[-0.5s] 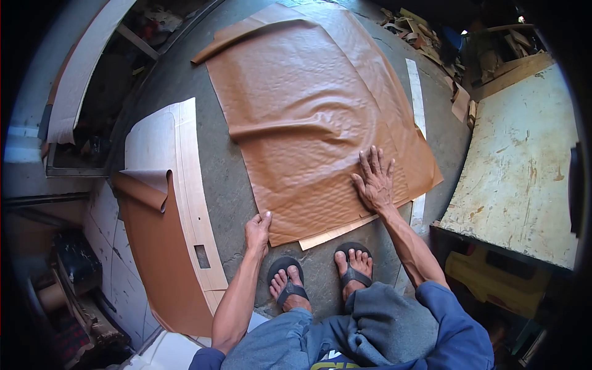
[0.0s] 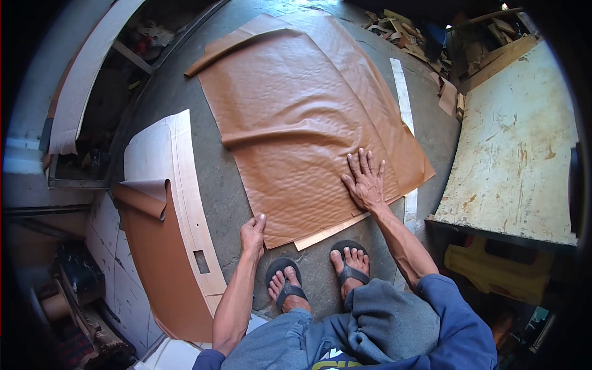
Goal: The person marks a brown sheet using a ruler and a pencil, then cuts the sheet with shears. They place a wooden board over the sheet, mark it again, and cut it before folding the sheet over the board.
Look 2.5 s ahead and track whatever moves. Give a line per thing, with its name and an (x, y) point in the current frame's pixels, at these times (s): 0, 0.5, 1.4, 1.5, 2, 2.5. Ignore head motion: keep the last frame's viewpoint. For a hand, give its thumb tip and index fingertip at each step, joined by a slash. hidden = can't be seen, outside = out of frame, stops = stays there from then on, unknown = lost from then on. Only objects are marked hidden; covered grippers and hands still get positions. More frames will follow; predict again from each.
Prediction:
orange-handled shears: hidden hidden (426, 280) (421, 280) (355, 266) (327, 257)
left hand: (263, 215)/(267, 214) (263, 215)/(267, 214) (279, 234)/(281, 236) (278, 236)/(283, 237) (297, 234)/(302, 239) (297, 236)/(302, 239)

